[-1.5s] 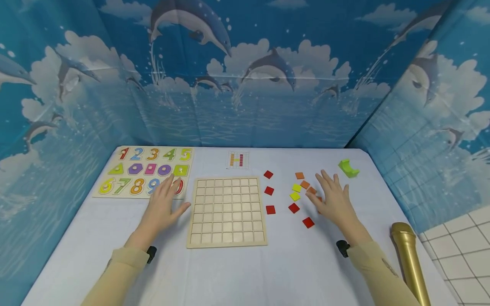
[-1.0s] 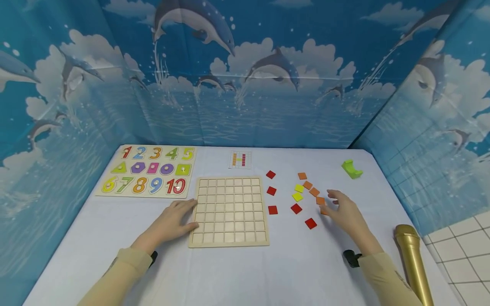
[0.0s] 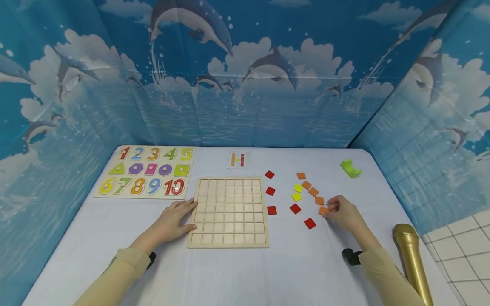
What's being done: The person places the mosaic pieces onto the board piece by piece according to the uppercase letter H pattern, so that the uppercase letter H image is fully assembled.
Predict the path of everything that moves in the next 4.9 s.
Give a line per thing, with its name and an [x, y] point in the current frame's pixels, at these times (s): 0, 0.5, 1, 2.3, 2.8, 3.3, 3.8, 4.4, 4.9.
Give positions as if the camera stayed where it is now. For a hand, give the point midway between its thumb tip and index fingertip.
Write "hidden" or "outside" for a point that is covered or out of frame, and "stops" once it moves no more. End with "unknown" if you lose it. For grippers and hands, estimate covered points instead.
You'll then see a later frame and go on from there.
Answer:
orange square tile: [323, 211] [310, 204] [235, 186] [211, 190] stops
right hand: [335, 210] [318, 203] [243, 186] [220, 188] [222, 189] [282, 181] [328, 188] [328, 197] [329, 201]

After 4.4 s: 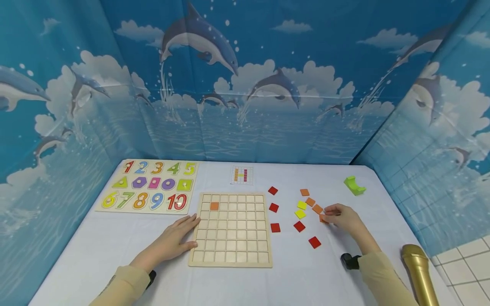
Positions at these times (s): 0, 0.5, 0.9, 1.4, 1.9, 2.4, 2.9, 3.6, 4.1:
orange square tile: [324, 218] [324, 219] [323, 220] [286, 208] [231, 211] [215, 213] stops
right hand: [332, 214] [333, 219] [334, 220] [295, 208] [241, 210] [225, 211] [223, 213] [233, 209] [292, 205]

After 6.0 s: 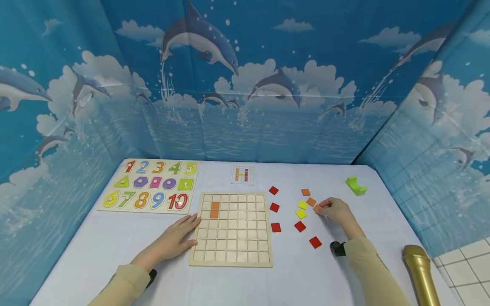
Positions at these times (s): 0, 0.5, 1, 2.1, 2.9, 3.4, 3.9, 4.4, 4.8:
orange square tile: [318, 208] [317, 209] [279, 204] [215, 219] [213, 224] stops
right hand: [327, 210] [327, 209] [289, 203] [225, 217] [222, 222] [224, 220] [249, 201] [300, 191] [320, 191]

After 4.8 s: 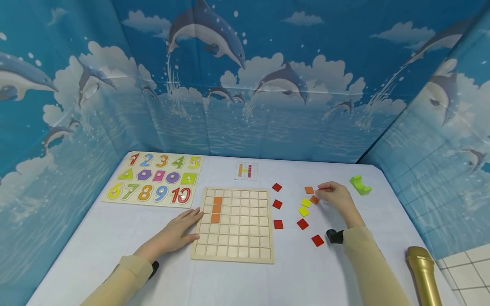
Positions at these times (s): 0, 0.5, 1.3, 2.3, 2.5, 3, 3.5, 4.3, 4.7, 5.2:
orange square tile: [315, 200] [314, 200] [315, 201] [288, 201] [266, 206] [231, 217] [217, 224] [213, 227] stops
right hand: [324, 189] [324, 195] [325, 203] [296, 200] [275, 204] [240, 214] [226, 222] [223, 227] [223, 228] [244, 210]

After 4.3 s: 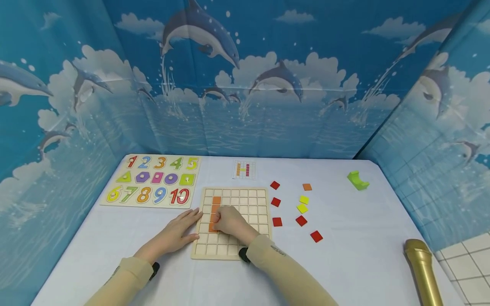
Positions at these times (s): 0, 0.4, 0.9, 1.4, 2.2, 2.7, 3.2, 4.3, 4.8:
orange square tile: [307, 187] [307, 187] [307, 187] [307, 187] [307, 187] [306, 186] [308, 190] [258, 205] [222, 228]
right hand: [222, 227] [223, 227] [243, 209] [305, 181] [317, 177] [314, 182] [315, 190] [267, 204] [231, 227]

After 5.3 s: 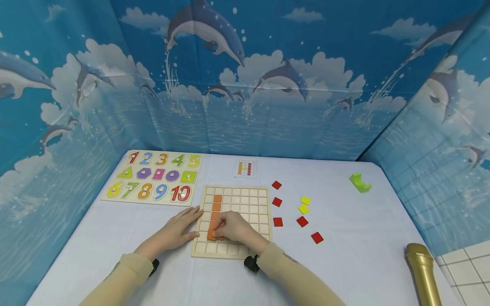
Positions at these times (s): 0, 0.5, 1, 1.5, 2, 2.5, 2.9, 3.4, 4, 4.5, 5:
right hand: [221, 234] [222, 236] [218, 243] [220, 238] [221, 238] [246, 219] [300, 196] [320, 192] [314, 199] stops

